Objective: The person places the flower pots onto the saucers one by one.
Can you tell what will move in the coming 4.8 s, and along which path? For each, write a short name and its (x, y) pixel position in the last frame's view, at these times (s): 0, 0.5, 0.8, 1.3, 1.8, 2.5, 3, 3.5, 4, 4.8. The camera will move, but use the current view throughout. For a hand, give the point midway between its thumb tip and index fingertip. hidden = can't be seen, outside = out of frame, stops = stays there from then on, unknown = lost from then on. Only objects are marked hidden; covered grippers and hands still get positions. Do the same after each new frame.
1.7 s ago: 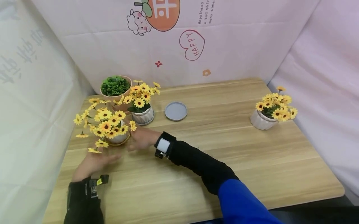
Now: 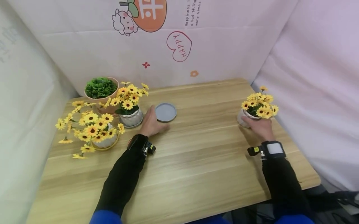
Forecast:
round gray saucer: (165, 113) (166, 112) (166, 113) (168, 116) (170, 124) (174, 138) stops
white pot of yellow daisies: (254, 112) (254, 111) (254, 112) (254, 112) (255, 111) (254, 111) (249, 112) (239, 113) (230, 113) (215, 115)
left hand: (165, 114) (167, 112) (167, 112) (168, 116) (170, 123) (174, 137) stops
right hand: (255, 110) (255, 109) (255, 107) (255, 106) (256, 108) (254, 106) (250, 108) (242, 111) (233, 113) (215, 112)

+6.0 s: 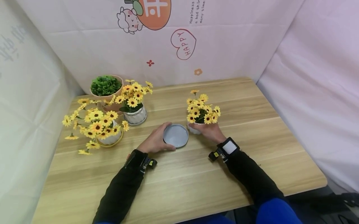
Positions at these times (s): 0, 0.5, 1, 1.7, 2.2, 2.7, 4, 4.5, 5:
round gray saucer: (176, 136) (176, 136) (175, 137) (173, 139) (173, 139) (175, 139) (177, 136) (176, 132) (173, 128)
white pot of yellow daisies: (200, 117) (200, 115) (184, 121) (177, 128) (177, 128) (177, 128) (177, 126) (175, 122) (173, 117)
right hand: (198, 116) (197, 113) (179, 120) (172, 129) (173, 131) (178, 135) (177, 132) (175, 128) (174, 125)

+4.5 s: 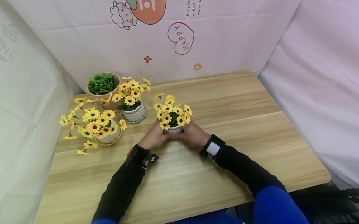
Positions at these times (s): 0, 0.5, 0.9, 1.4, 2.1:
round gray saucer: (174, 130) (172, 126) (170, 122) (168, 117) (166, 110)
white pot of yellow daisies: (174, 119) (172, 115) (170, 111) (168, 105) (166, 97)
left hand: (178, 124) (177, 120) (175, 117) (174, 113) (173, 105)
right hand: (174, 126) (173, 123) (172, 120) (172, 117) (170, 108)

